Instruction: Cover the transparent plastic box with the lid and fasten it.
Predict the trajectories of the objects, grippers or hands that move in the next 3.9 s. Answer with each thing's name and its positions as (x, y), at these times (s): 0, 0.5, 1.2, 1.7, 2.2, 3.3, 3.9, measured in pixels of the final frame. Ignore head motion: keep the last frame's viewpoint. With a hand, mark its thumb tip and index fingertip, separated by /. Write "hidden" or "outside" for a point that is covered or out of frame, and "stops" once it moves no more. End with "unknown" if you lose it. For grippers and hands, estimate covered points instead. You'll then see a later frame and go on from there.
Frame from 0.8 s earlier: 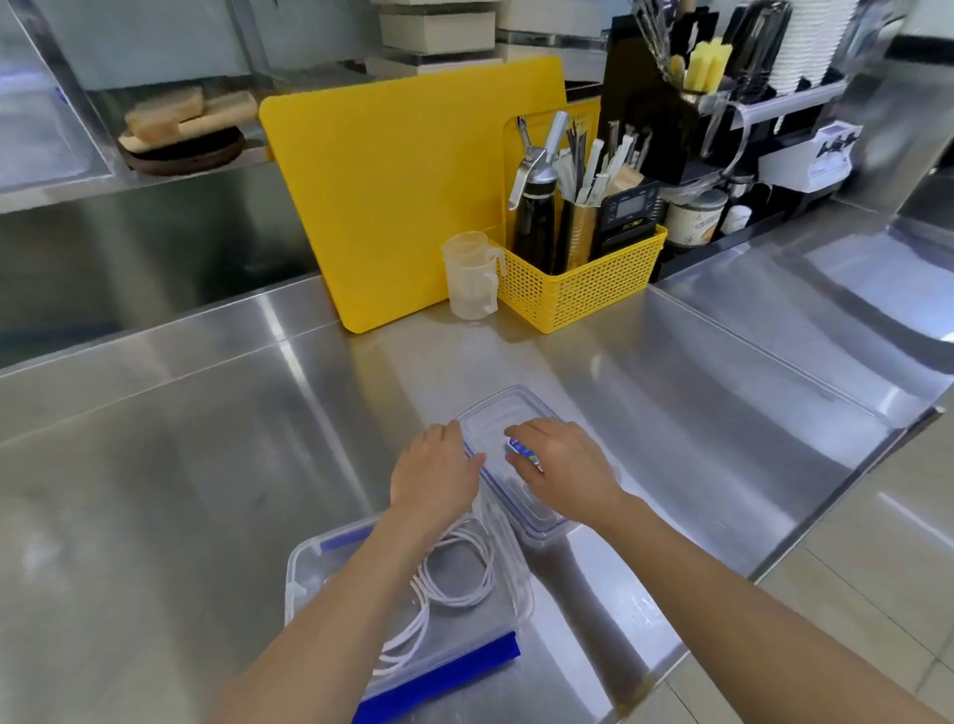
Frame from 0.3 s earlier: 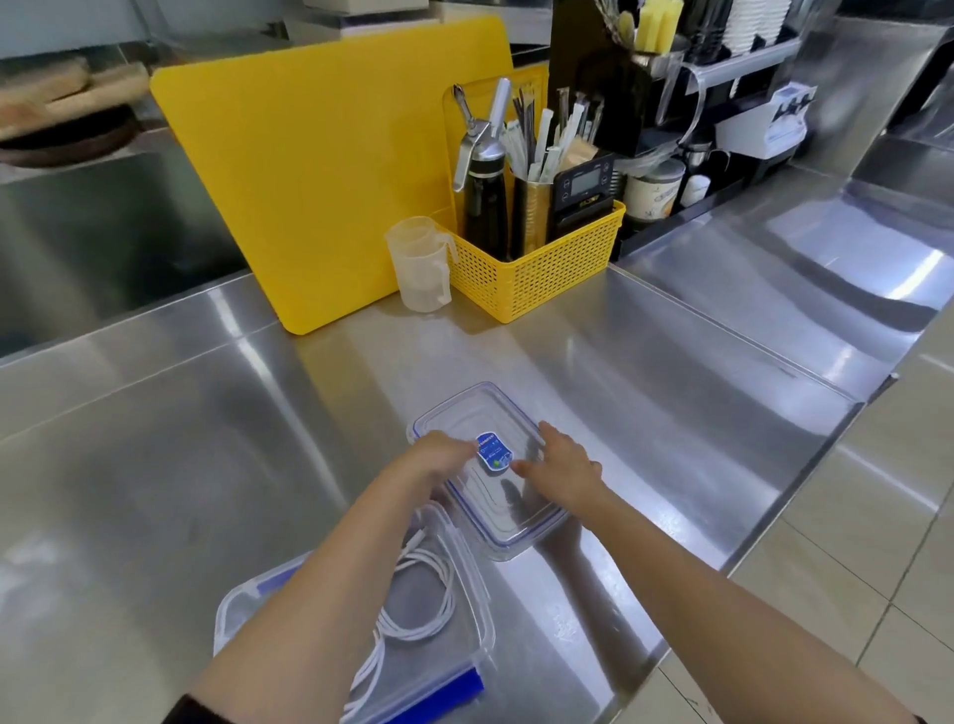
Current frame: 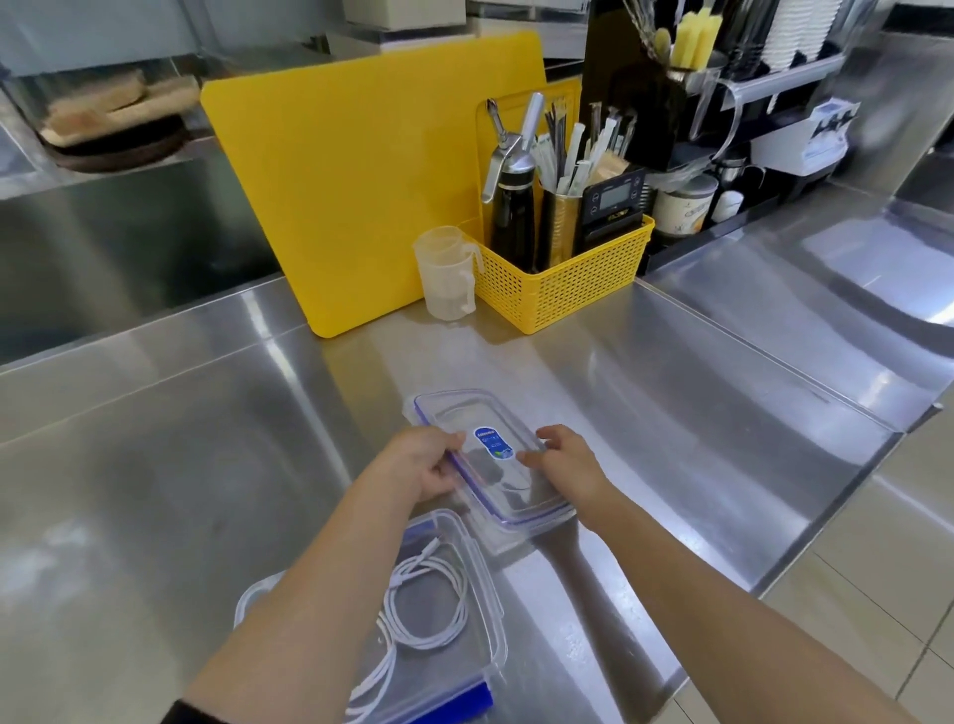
clear plastic lid with blue label: (490, 457) (435, 395) (378, 582) (374, 627) (379, 624) (380, 626) (367, 632)
left hand: (465, 441)/(468, 440) (373, 372)/(398, 380) (244, 602)/(280, 595) (246, 670)/(270, 648) (277, 568)/(301, 593) outside/(428, 668) (452, 709)/(460, 621)
right hand: (516, 450)/(535, 430) (503, 375)/(515, 376) (418, 503)/(433, 469) (404, 533)/(422, 494) (379, 529)/(419, 529) (397, 517)/(389, 513) (320, 556)/(328, 527)

